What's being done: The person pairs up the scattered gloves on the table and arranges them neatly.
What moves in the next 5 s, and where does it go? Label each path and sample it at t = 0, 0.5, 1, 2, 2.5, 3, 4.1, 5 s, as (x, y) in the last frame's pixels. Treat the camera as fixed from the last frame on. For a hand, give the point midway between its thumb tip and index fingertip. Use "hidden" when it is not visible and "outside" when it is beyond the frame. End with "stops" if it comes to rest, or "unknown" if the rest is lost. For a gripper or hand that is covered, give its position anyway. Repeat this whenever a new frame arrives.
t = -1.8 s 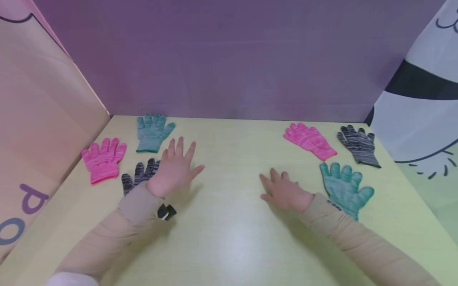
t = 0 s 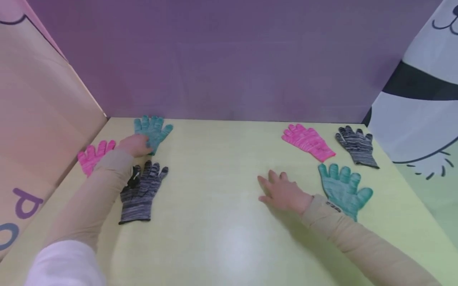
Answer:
teal knit glove: (151, 134) (152, 134) (151, 135) (150, 135) (150, 133) (150, 133) (148, 126) (155, 115)

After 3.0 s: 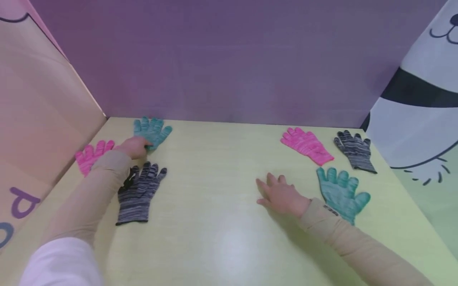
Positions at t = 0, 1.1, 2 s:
teal knit glove: (150, 134) (148, 128) (156, 116)
left hand: (149, 147) (143, 134) (147, 115)

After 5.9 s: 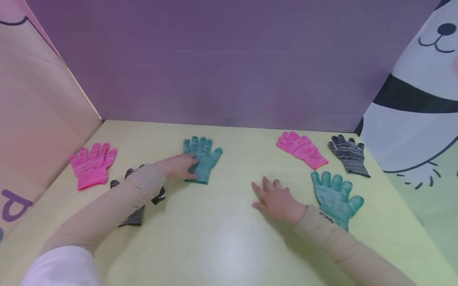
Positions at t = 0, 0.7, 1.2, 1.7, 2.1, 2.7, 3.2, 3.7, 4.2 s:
right hand: (255, 193) (265, 185) (298, 176) (320, 197) (321, 207) (318, 205) (319, 205) (316, 210) (319, 214)

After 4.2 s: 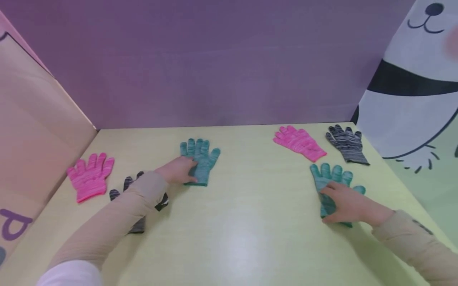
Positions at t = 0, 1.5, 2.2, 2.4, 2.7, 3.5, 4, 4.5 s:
teal knit glove: (336, 193) (333, 184) (318, 162) (310, 158) (296, 148) (250, 137) (243, 151) (243, 156)
right hand: (320, 207) (331, 198) (326, 161) (319, 153) (306, 143) (259, 134) (245, 156) (239, 165)

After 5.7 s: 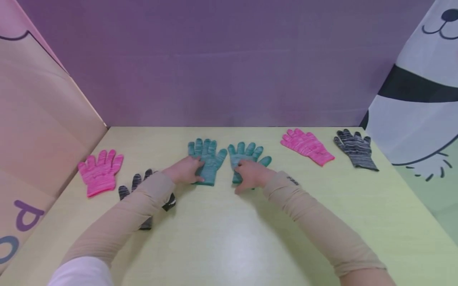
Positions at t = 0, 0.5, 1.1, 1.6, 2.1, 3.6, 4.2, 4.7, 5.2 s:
left hand: (206, 170) (206, 171) (206, 170) (206, 170) (207, 168) (235, 163) (236, 162) (235, 166) (232, 166)
right hand: (235, 179) (237, 175) (237, 176) (237, 167) (242, 158) (263, 162) (260, 166) stops

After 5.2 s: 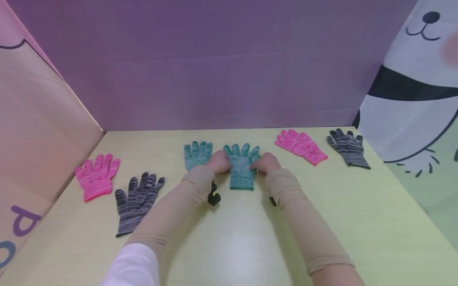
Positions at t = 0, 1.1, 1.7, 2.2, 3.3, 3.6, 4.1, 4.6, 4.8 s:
teal knit glove: (243, 166) (243, 164) (242, 165) (241, 163) (211, 154) (204, 157) (200, 161) stops
left hand: (228, 167) (232, 163) (233, 162) (232, 158) (201, 149) (194, 152) (190, 158) (191, 162) (191, 163)
right hand: (255, 168) (254, 165) (253, 164) (252, 161) (221, 151) (215, 154) (211, 158) stops

